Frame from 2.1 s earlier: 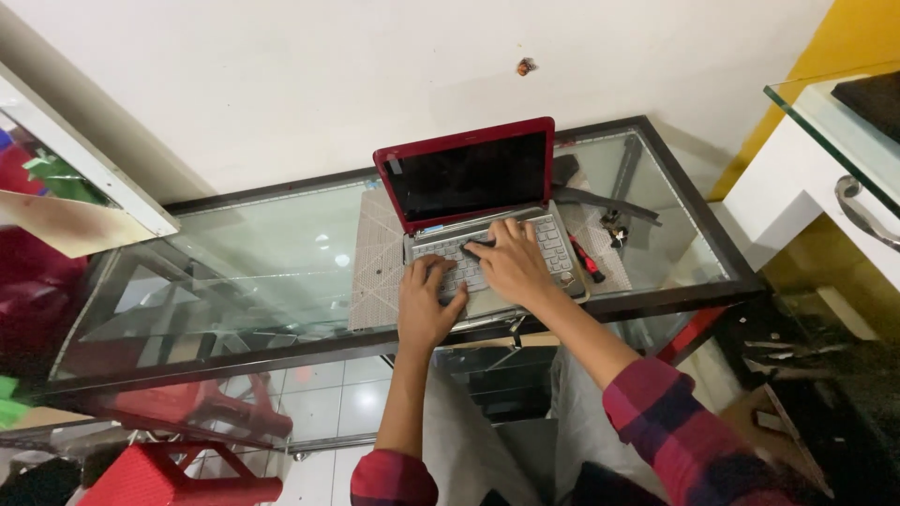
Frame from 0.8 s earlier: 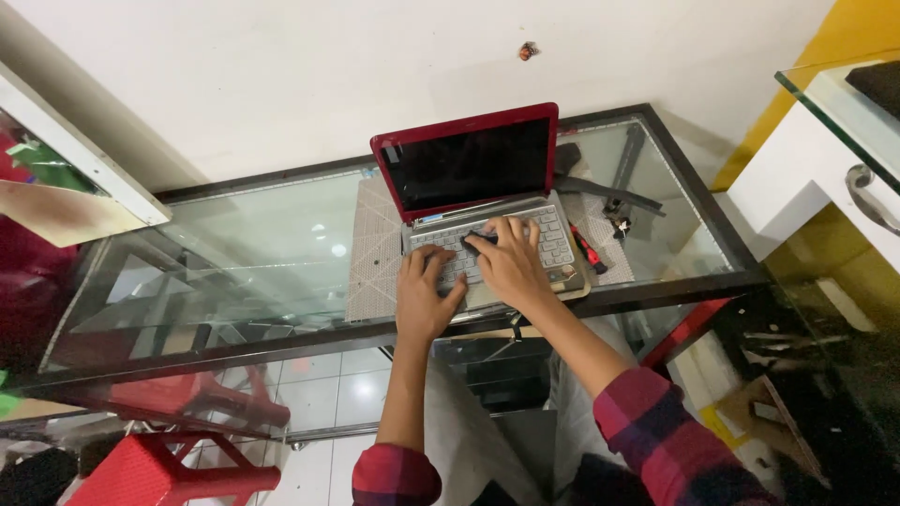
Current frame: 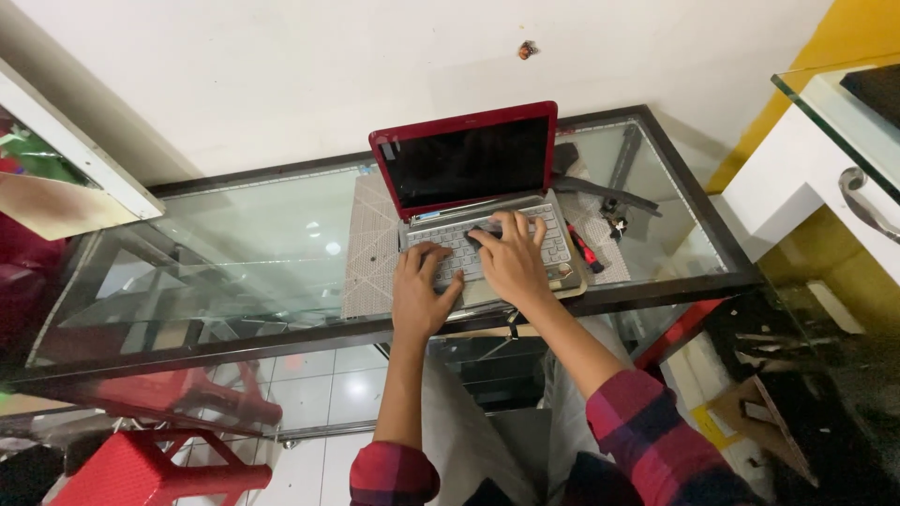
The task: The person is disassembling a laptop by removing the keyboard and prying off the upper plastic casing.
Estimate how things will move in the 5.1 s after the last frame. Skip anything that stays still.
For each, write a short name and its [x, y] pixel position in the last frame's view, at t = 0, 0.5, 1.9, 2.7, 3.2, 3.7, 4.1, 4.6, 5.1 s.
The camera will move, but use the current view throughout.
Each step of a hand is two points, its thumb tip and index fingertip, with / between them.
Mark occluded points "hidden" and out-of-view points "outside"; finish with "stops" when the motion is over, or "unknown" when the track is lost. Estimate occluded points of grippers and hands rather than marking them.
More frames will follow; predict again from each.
small black brush: [477, 236] [483, 232] [488, 234] [501, 226] [500, 234] [505, 232] [515, 228] [519, 228] [526, 223]
right hand: [489, 244]/[475, 237] [494, 242]/[480, 235] [498, 241]/[486, 235] [509, 240]/[493, 231] [512, 243]/[496, 239] [515, 241]/[503, 237] [524, 237]/[512, 232] [529, 244]/[515, 236] [530, 242]/[519, 226]

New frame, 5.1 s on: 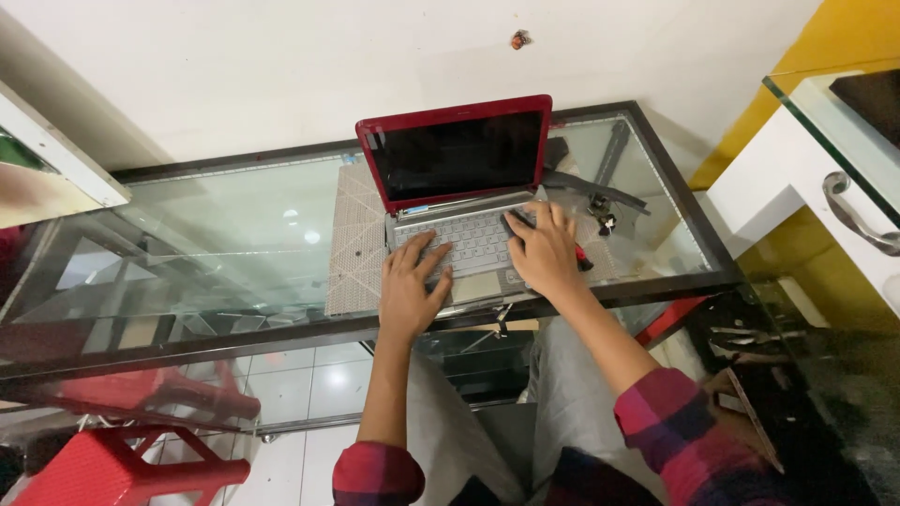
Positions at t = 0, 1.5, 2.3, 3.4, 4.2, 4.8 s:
small black brush: [515, 219] [542, 213] [518, 226] [479, 232] [404, 251] [467, 240]
left hand: [450, 271]/[452, 248] [450, 271]/[452, 248] [405, 256]/[393, 241] [396, 264]/[394, 246] [392, 263]/[390, 244] [394, 270]/[403, 250]
right hand: [518, 239]/[508, 222] [548, 232]/[541, 223] [522, 243]/[515, 233] [484, 247]/[479, 238] [417, 267]/[409, 262] [477, 247]/[473, 248]

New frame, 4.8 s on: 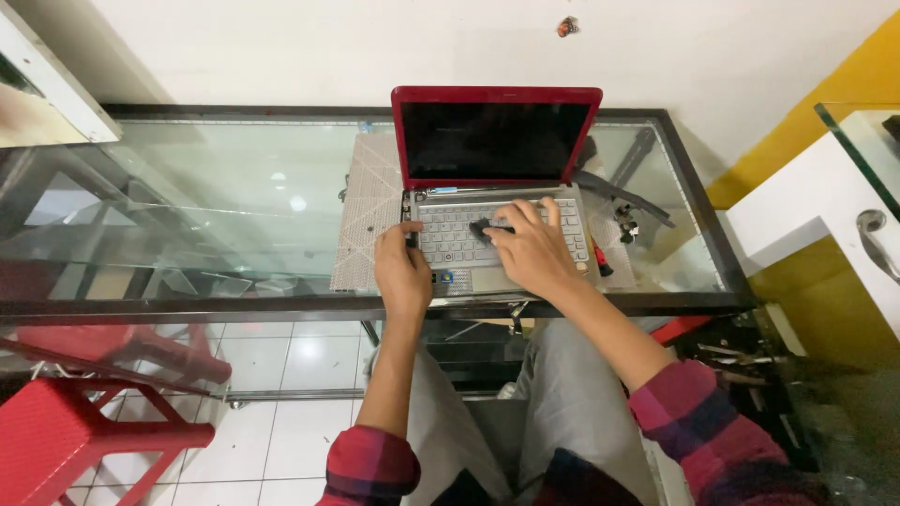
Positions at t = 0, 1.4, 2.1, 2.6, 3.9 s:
small black brush: [487, 229] [435, 237] [437, 242] [512, 237] [557, 245]
right hand: [497, 238]/[491, 238] [441, 254]/[433, 247] [446, 252]/[442, 250] [525, 246]/[521, 242] [559, 267]/[551, 254]

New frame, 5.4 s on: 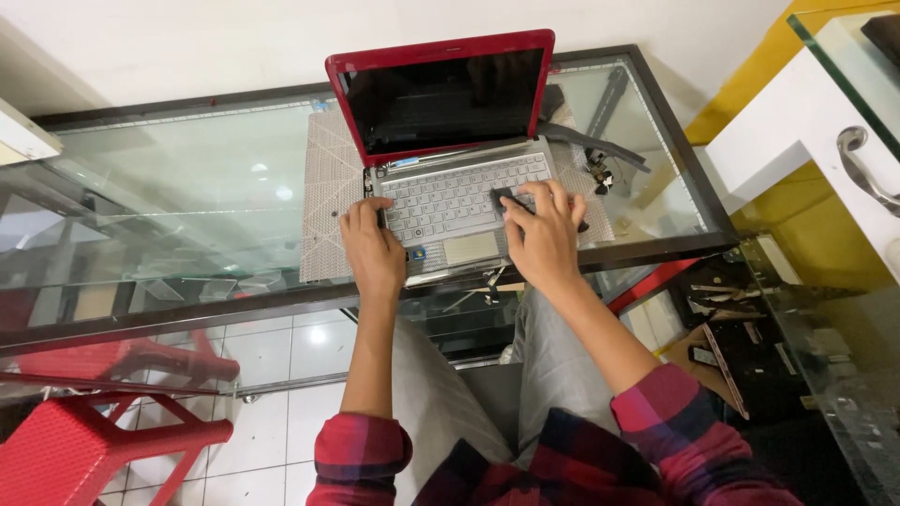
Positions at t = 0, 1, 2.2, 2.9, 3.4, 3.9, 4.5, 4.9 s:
small black brush: [506, 198] [480, 202] [451, 207] [435, 222] [420, 214] [411, 225] [405, 220] [459, 211]
right hand: [511, 216]/[503, 206] [485, 218]/[477, 212] [457, 224]/[447, 219] [446, 236]/[436, 233] [427, 229]/[420, 225] [417, 239]/[414, 237] [415, 227]/[410, 230] [471, 217]/[468, 215]

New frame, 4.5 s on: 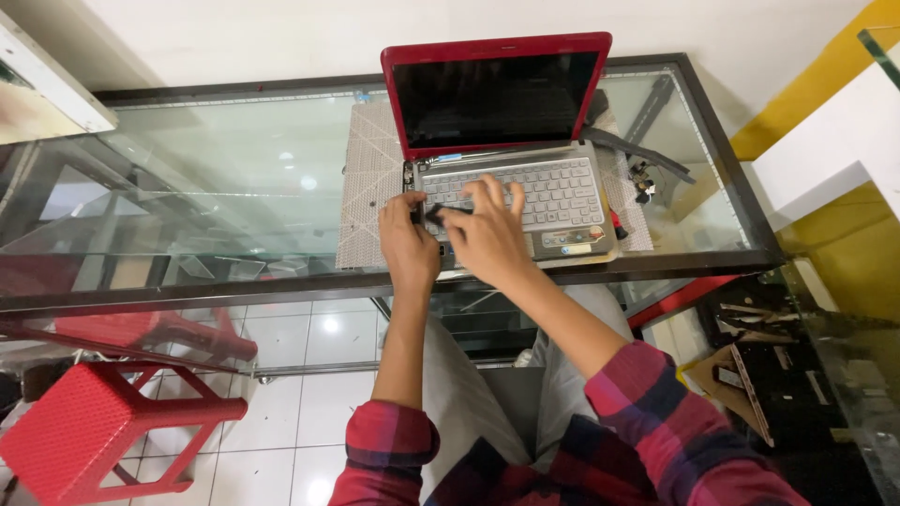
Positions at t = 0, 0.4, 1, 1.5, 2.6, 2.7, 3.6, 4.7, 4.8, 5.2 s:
small black brush: [442, 214] [496, 209] [431, 218] [521, 215] [598, 213] [595, 210] [587, 217] [578, 221] [575, 221] [506, 223]
left hand: [412, 232]/[425, 202] [410, 231]/[425, 202] [412, 231]/[423, 202] [411, 228]/[427, 202] [444, 216]/[456, 208] [444, 216]/[455, 207] [444, 216]/[456, 208] [444, 216]/[453, 208] [444, 215]/[453, 207] [436, 219]/[454, 209]
right hand: [452, 222]/[445, 224] [508, 216]/[504, 214] [445, 235]/[435, 233] [532, 222]/[526, 215] [608, 219]/[602, 219] [603, 216]/[597, 215] [587, 229]/[577, 224] [581, 233]/[574, 227] [577, 236]/[571, 226] [503, 237]/[493, 225]

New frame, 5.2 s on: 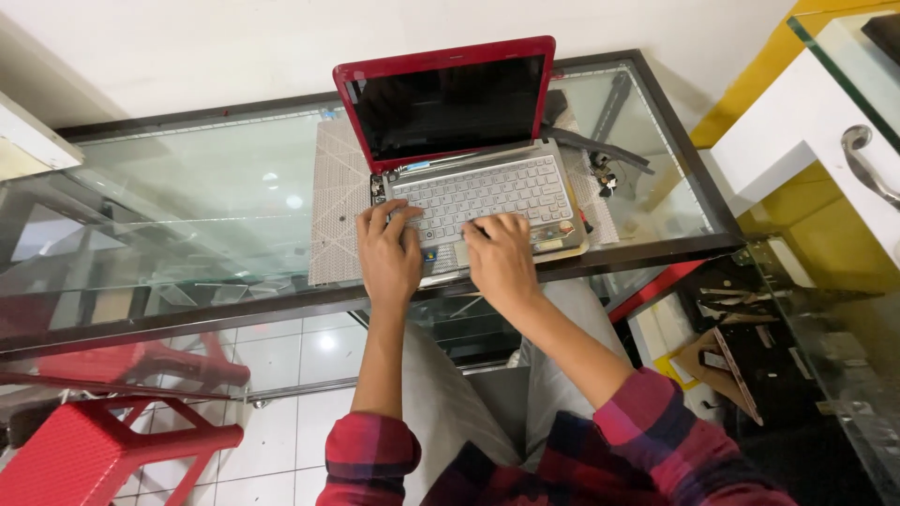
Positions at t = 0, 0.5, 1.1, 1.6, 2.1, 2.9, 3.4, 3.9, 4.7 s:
small black brush: [475, 228] [395, 226] [412, 250] [416, 239] [415, 234] [482, 216] [455, 237] [492, 232] [415, 244]
left hand: [404, 230]/[421, 218] [376, 235]/[401, 212] [380, 232]/[407, 216] [388, 235]/[408, 219] [390, 236]/[408, 220] [395, 229]/[408, 219] stops
right hand: [473, 242]/[463, 231] [409, 248]/[391, 239] [432, 257]/[403, 242] [438, 250]/[417, 240] [429, 251]/[413, 238] [489, 242]/[478, 231] [465, 266]/[449, 254] [482, 297]/[484, 246] [424, 289]/[411, 266]

